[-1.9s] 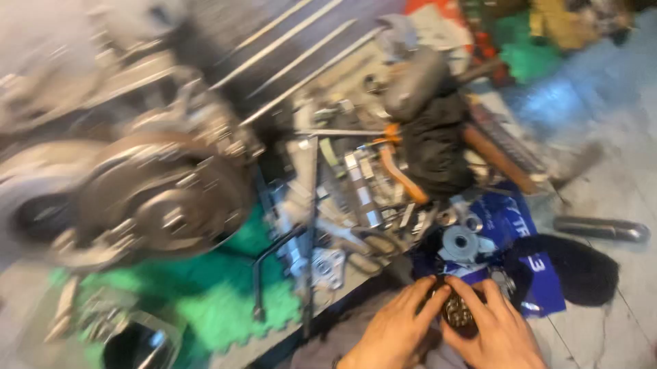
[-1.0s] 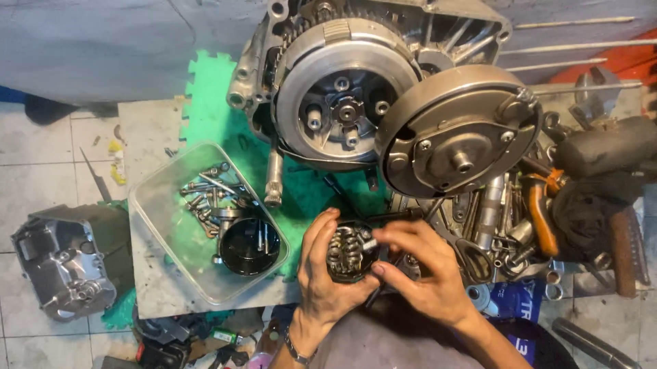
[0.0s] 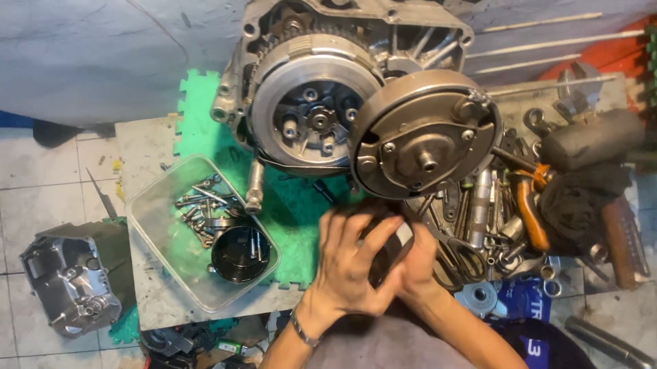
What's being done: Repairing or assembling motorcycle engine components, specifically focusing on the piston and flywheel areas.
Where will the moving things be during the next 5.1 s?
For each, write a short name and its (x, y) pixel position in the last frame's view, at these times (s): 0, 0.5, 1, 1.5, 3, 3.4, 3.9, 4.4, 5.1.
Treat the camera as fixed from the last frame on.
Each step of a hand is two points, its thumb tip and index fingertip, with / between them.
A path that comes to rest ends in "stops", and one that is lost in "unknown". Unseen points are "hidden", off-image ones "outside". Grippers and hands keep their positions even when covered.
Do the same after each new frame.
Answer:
black cup with white label: (390, 246) (359, 224) (319, 225) (313, 223) (291, 262) (292, 256) (297, 259) (310, 271) (296, 306)
silver piston: hidden hidden (335, 223) (314, 216) (291, 256) (292, 252) (297, 254) (313, 263) (301, 309)
bunch of clutch springs and bolts: (351, 242) (362, 230) (373, 218) (367, 212) hidden hidden (323, 213) stops
left hand: (402, 258)/(395, 216) (363, 234)/(348, 212) (278, 232)/(294, 205) (273, 219)/(299, 200) (254, 265)/(269, 237) (260, 256)/(289, 234) (262, 258)/(289, 231) (274, 261)/(297, 239) (264, 289)/(299, 273)
right hand: (412, 217)/(382, 215) (398, 191)/(374, 186) (406, 197)/(378, 180) (398, 193)/(370, 174) (326, 239)/(319, 222) (328, 243)/(308, 211) (337, 256)/(335, 241) (341, 247)/(336, 234) (321, 257)/(309, 224)

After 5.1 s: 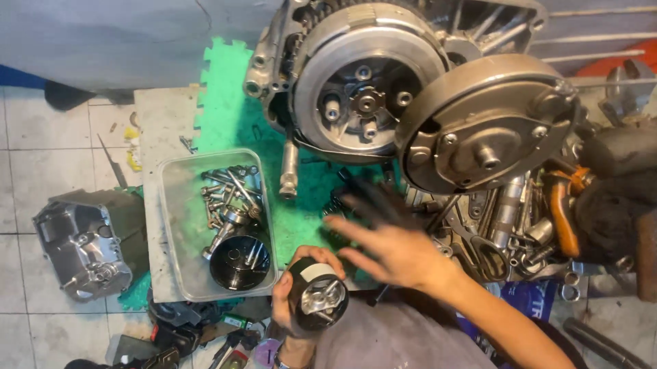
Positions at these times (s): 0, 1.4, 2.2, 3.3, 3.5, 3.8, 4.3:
black cup with white label: (317, 295) (326, 247) (389, 222) (344, 297) (355, 313) (329, 317) (325, 268)
silver piston: (322, 298) (339, 245) (410, 211) (449, 223) (426, 234) (358, 219) (317, 192)
left hand: (285, 275)/(321, 260) (299, 239)/(317, 213) (395, 229)/(362, 190) (301, 289)/(338, 259) (320, 305)/(356, 275) (294, 309)/(329, 277) (293, 264)/(312, 219)
right hand: (346, 247)/(337, 211) (428, 234)/(415, 204) (418, 195)/(385, 188) (477, 199)/(443, 199) (401, 232)/(398, 228) (333, 235)/(343, 202) (347, 238)/(354, 176)

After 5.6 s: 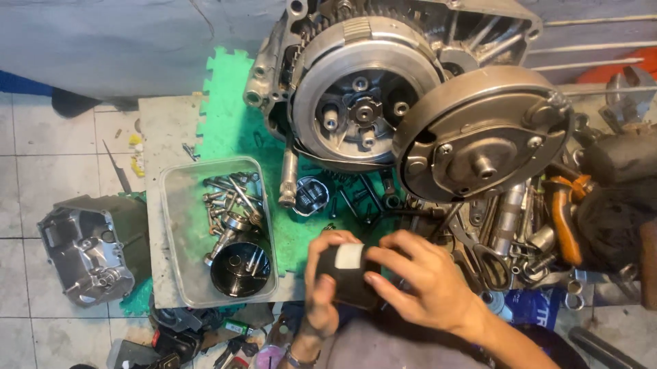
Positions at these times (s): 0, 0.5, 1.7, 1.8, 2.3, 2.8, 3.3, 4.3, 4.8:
black cup with white label: (348, 274) (335, 270) hidden hidden hidden hidden hidden hidden hidden
silver piston: (310, 195) (310, 195) (310, 195) (310, 195) (302, 190) (299, 198) (308, 201) (362, 236) (396, 245)
left hand: (316, 269)/(337, 234) (296, 260)/(332, 233) (328, 254)/(311, 230) (333, 257)/(312, 236) (325, 220)/(315, 204) (314, 216)/(298, 198) (321, 214)/(288, 196) (368, 241)/(342, 213) (398, 251)/(380, 225)
right hand: (372, 279)/(371, 254) (370, 277)/(366, 254) (400, 240)/(405, 226) (361, 266)/(343, 237) (390, 217)/(383, 185) (377, 226)/(375, 200) (440, 222)/(449, 206) (460, 212)/(461, 185) (471, 202)/(455, 184)

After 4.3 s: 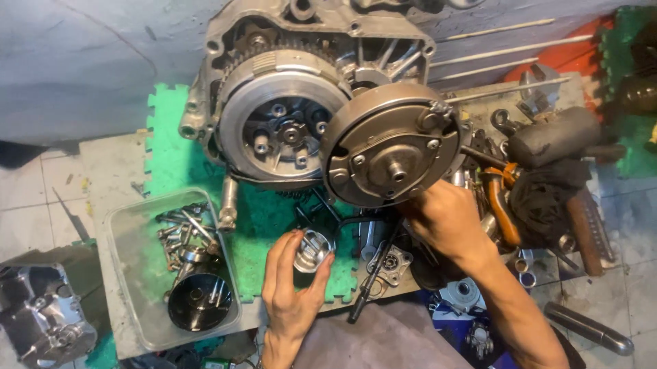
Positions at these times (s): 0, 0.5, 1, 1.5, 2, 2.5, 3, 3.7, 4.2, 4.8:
shallow glossy black cup: (199, 302) (199, 302) (199, 302) (199, 302) (199, 302) (199, 302) (199, 302) (197, 306) (313, 314) (309, 287)
silver piston: (311, 251) (343, 256) (285, 239) (268, 240) (203, 312) (211, 282) (200, 292) (206, 295) (314, 307) (310, 280)
left hand: (327, 255)/(297, 231) (356, 262)/(333, 239) (304, 240)/(274, 225) (289, 240)/(256, 229) (230, 299)/(214, 309) (219, 289)/(195, 285) (235, 286)/(171, 272) (231, 326)/(189, 300) (329, 335)/(302, 323) (332, 312)/(286, 250)
right hand: (412, 218)/(408, 193) (417, 208)/(401, 193) (394, 193)/(384, 183) (436, 184)/(432, 178) (480, 197)/(478, 194) (515, 176)/(512, 175) (427, 215)/(425, 214) (255, 297)/(236, 280) (346, 334)/(338, 296) (338, 292)/(321, 264)

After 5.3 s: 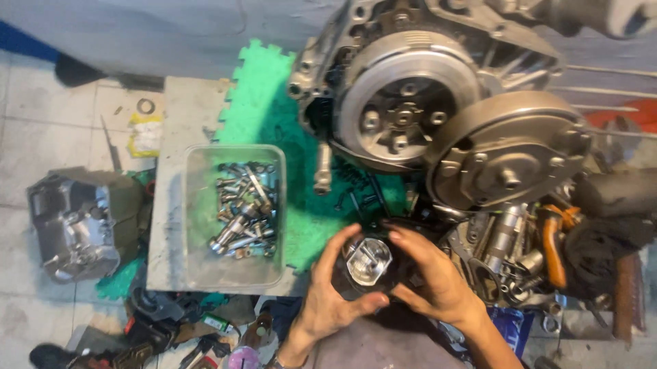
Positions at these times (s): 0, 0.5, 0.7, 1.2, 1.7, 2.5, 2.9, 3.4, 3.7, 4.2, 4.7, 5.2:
shallow glossy black cup: (368, 264) (491, 254) (497, 223) (487, 232) (477, 240) (477, 240) (493, 239) (486, 240) (481, 233) stops
silver piston: (368, 259) (474, 248) (490, 216) (483, 225) (476, 235) (476, 235) (501, 235) (499, 236) (494, 228) (494, 228) (489, 227) (540, 231)
thin steel bolt: hidden hidden hidden hidden hidden hidden hidden (524, 233) (523, 232) (419, 248) (430, 248) (438, 250)
left hand: (386, 303)/(355, 227) (424, 273)/(416, 239) (422, 267)/(418, 242) (340, 259)/(335, 239) (338, 239)/(333, 237) (393, 259)/(388, 248) (488, 258)/(494, 219) (479, 255)/(484, 226) (467, 269)/(472, 250) (408, 256)/(401, 250) (420, 256)/(414, 251) (429, 259)/(421, 251)
right hand: (387, 285)/(401, 236) (460, 281)/(492, 224) (486, 248)/(518, 195) (453, 258)/(460, 234) (501, 246)/(513, 236) (500, 231)/(504, 232) (501, 232)/(504, 228) (537, 232)/(519, 236) (536, 230)/(518, 229) (447, 259)/(454, 246) (482, 245)/(489, 234) (554, 241)/(543, 233)

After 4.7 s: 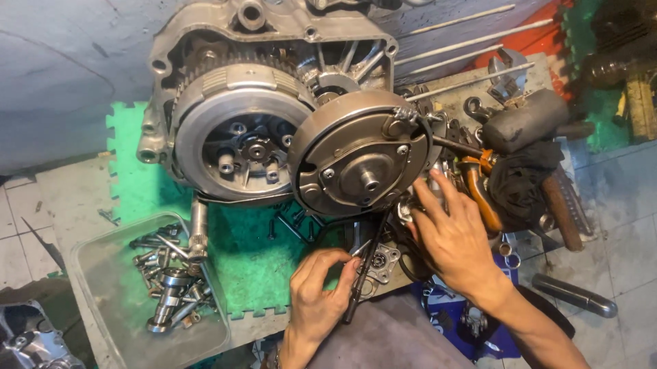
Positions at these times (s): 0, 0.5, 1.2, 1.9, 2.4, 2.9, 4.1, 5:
silver piston: (408, 210) (451, 199) (469, 200) (419, 206) (413, 210) hidden (420, 209) (420, 209)
thin steel bolt: (360, 249) (367, 249) (405, 224) (359, 247) (276, 270) (282, 260) hidden hidden
left hand: (355, 260)/(345, 258) (361, 260)/(351, 256) (394, 235)/(394, 223) (355, 255)/(345, 246) (280, 277)/(265, 264) (283, 270)/(270, 260) (232, 311)/(227, 311) (276, 252)/(280, 236)
right hand: (412, 226)/(416, 213) (470, 203)/(460, 197) (488, 204)/(472, 200) (416, 219)/(422, 211) (409, 218)/(415, 208) (410, 219)/(418, 210) (361, 244)/(363, 231) (346, 250)/(347, 235)

